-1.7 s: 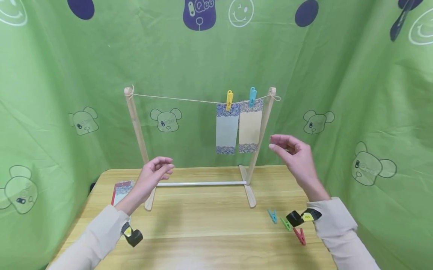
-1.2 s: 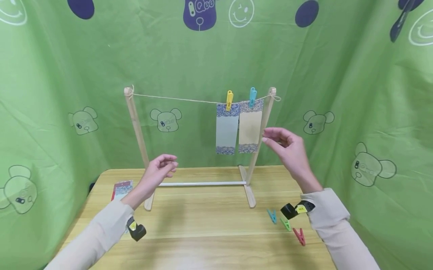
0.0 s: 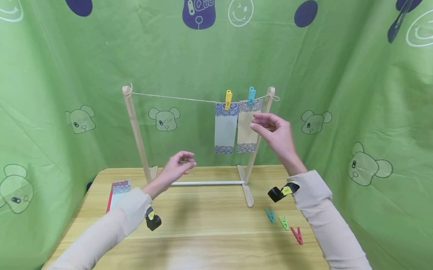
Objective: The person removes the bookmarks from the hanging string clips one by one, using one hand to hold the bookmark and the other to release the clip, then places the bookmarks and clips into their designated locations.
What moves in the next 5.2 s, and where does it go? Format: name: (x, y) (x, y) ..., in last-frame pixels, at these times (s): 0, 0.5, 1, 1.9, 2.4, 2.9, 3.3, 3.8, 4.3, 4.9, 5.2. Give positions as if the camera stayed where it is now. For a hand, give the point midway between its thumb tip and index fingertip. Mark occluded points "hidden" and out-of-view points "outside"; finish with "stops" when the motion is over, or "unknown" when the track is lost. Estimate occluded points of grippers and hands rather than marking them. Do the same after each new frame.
left hand: (206, 160) (210, 156) (213, 154) (220, 151) (221, 149) (221, 146) (222, 146) (224, 147) (226, 147) stops
right hand: (262, 120) (261, 116) (256, 111) (249, 102) (246, 99) (244, 96) (242, 94) stops

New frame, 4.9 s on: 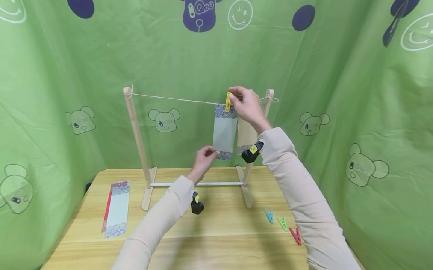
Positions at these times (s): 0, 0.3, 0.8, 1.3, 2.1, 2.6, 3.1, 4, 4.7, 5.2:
pale green bookmark with blue patterned ends: (225, 132) (225, 133) (224, 133) (223, 133) (220, 132) (218, 131) (216, 131) (213, 131) (210, 135) (208, 138)
yellow clothespin: (229, 101) (229, 103) (228, 102) (229, 101) (230, 98) (231, 95) (232, 95) (236, 97) (240, 106) (244, 111)
left hand: (228, 151) (227, 151) (226, 151) (224, 150) (221, 149) (218, 148) (217, 149) (214, 150) (212, 154) (210, 157)
right hand: (240, 94) (239, 95) (240, 96) (241, 95) (243, 92) (244, 89) (247, 88) (251, 89) (255, 97) (257, 104)

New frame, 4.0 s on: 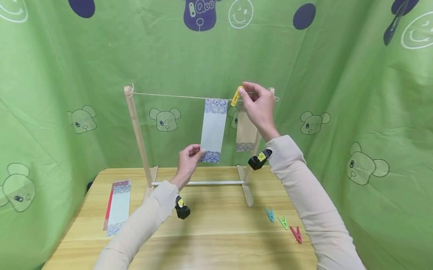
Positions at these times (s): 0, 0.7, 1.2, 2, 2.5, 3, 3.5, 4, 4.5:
pale green bookmark with blue patterned ends: (214, 130) (211, 134) (209, 137) (206, 140) (201, 142) (196, 146) (187, 147) (180, 152) (171, 159)
yellow clothespin: (237, 96) (241, 105) (244, 110) (249, 120) (254, 126) (259, 131) (265, 136) (270, 145) (276, 156)
left hand: (215, 149) (213, 153) (211, 156) (208, 159) (204, 161) (199, 164) (192, 165) (184, 171) (175, 177)
right hand: (251, 88) (255, 96) (257, 102) (261, 114) (265, 120) (270, 126) (274, 132) (279, 141) (286, 152)

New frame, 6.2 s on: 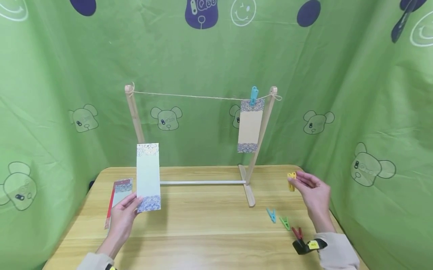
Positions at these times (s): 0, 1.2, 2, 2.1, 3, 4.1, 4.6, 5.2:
pale green bookmark with blue patterned ends: (148, 177) (133, 187) (125, 194) (124, 195) (119, 202) (119, 204) (120, 208) (121, 209)
yellow clothespin: (292, 181) (293, 193) (295, 199) (295, 199) (296, 205) (295, 211) (294, 217) (292, 220)
left hand: (153, 193) (137, 202) (130, 208) (129, 209) (123, 215) (122, 217) stops
right hand: (301, 174) (302, 185) (304, 192) (304, 192) (306, 198) (304, 205) (304, 210) (302, 212)

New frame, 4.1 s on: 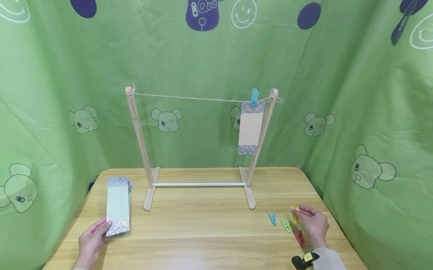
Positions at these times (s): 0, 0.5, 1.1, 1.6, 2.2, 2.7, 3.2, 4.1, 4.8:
yellow clothespin: (296, 214) (295, 219) (293, 222) stops
left hand: (122, 219) (123, 221) (123, 220) (122, 223) (121, 226) (120, 226) (121, 222) (126, 220) (134, 214)
right hand: (305, 207) (305, 212) (303, 214) (302, 215) (301, 216) (302, 216) (304, 213) (302, 205) (301, 197)

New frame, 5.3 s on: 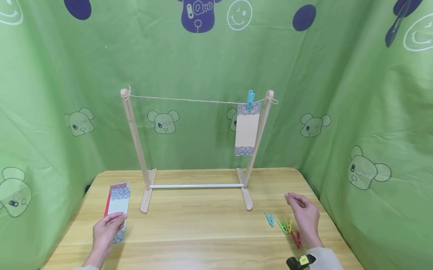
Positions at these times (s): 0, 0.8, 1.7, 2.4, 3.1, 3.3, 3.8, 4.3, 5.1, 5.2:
left hand: (137, 212) (150, 202) (163, 189) (174, 180) (185, 172) (187, 170) (197, 164) (204, 158) (214, 155) (215, 155)
right hand: (297, 192) (298, 180) (302, 165) (298, 152) (295, 139) (293, 136) (289, 128) (287, 120) (284, 112) (284, 111)

